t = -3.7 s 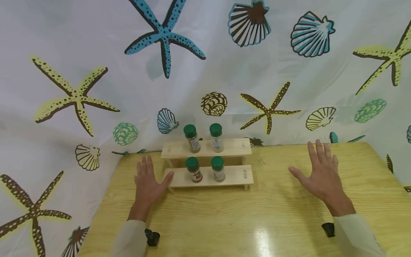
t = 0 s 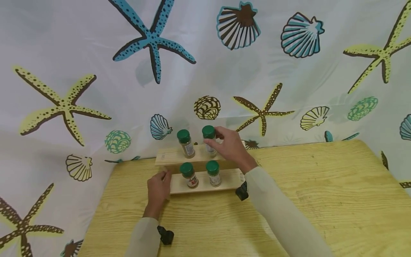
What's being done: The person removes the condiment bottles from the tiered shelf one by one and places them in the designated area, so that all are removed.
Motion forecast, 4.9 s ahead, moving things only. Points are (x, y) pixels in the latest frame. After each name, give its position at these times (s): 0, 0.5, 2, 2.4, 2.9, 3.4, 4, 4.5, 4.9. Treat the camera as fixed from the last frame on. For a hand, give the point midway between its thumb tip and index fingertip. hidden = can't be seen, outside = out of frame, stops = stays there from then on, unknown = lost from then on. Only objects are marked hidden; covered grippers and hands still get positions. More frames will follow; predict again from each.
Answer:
green-capped spice bottle with pale contents: (210, 140) (218, 133) (266, 136) (274, 145) (279, 155) (281, 161) stops
right hand: (196, 137) (203, 130) (249, 132) (256, 140) (260, 149) (262, 154) (263, 155) (263, 155) (263, 145)

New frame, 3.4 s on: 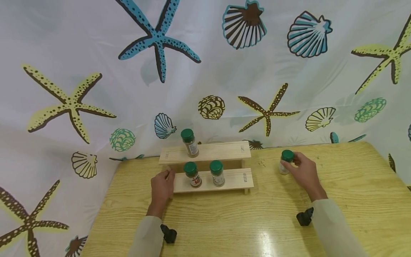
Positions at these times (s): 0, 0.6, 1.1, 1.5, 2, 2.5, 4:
right hand: (266, 155) (267, 156) (267, 155) (267, 146) (252, 135) (235, 131) (189, 136)

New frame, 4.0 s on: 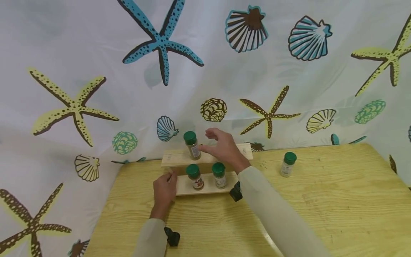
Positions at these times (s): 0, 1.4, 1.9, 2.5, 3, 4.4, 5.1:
green-capped spice bottle with brown contents: (193, 146) (193, 145) (192, 139) (213, 132) (246, 125) (302, 136) (308, 151)
right hand: (191, 138) (180, 141) (180, 135) (199, 127) (231, 122) (283, 130) (289, 144)

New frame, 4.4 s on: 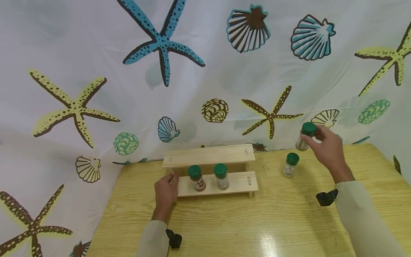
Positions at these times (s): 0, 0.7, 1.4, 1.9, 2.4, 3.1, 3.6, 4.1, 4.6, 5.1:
green-capped spice bottle with brown contents: (305, 136) (311, 152) (310, 163) stops
right hand: (285, 131) (291, 144) (289, 155) (289, 156) (289, 156) (292, 150) (289, 137) (273, 134) (249, 142) (228, 158)

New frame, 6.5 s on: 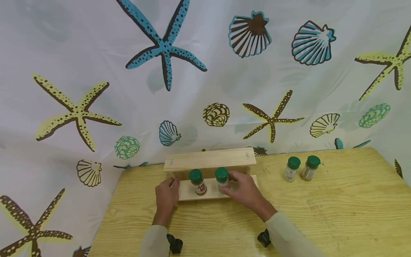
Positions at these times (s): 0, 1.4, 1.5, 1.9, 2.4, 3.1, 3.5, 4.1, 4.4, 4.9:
green-capped spice bottle with white label: (223, 180) (238, 173) (242, 173) (261, 170) (283, 173) (296, 184) (297, 185) stops
right hand: (209, 177) (223, 171) (226, 171) (243, 169) (263, 171) (274, 176) (275, 178) stops

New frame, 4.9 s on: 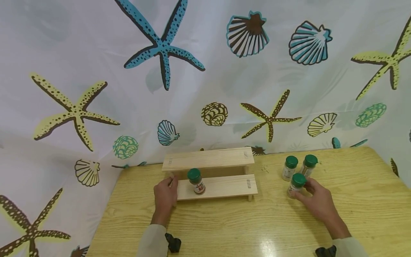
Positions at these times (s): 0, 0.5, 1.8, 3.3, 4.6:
right hand: (275, 178) (277, 170) (226, 160) (185, 177) (189, 171)

